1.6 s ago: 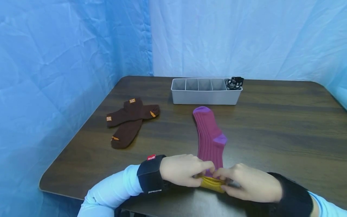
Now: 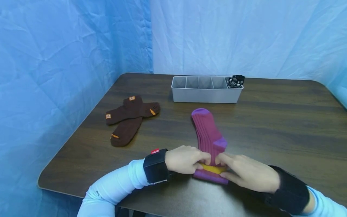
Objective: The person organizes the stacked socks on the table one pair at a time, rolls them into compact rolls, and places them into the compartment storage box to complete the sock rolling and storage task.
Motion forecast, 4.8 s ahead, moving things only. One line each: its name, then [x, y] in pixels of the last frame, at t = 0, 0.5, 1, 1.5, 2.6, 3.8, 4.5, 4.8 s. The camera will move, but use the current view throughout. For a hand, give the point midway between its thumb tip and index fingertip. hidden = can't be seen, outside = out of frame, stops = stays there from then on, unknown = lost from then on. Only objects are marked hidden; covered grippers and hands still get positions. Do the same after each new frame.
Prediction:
magenta sock pair with purple toes and yellow cuffs: [211, 146] [212, 144] [210, 146] [208, 148] [210, 152] [212, 156] [207, 156] [210, 158]
left hand: [202, 168] [205, 167] [203, 167] [201, 161] [203, 163] [203, 166] [200, 159] [203, 159]
right hand: [216, 173] [217, 170] [220, 172] [216, 163] [220, 170] [215, 163] [213, 167] [214, 166]

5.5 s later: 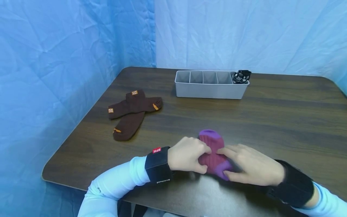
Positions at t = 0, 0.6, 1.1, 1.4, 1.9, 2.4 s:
magenta sock pair with purple toes and yellow cuffs: [214, 157] [208, 153] [214, 149] [215, 145] [212, 141] [208, 136]
left hand: [205, 161] [206, 148] [209, 147] [208, 147] [206, 140] [205, 131]
right hand: [217, 163] [213, 158] [212, 150] [213, 146] [213, 144] [210, 138]

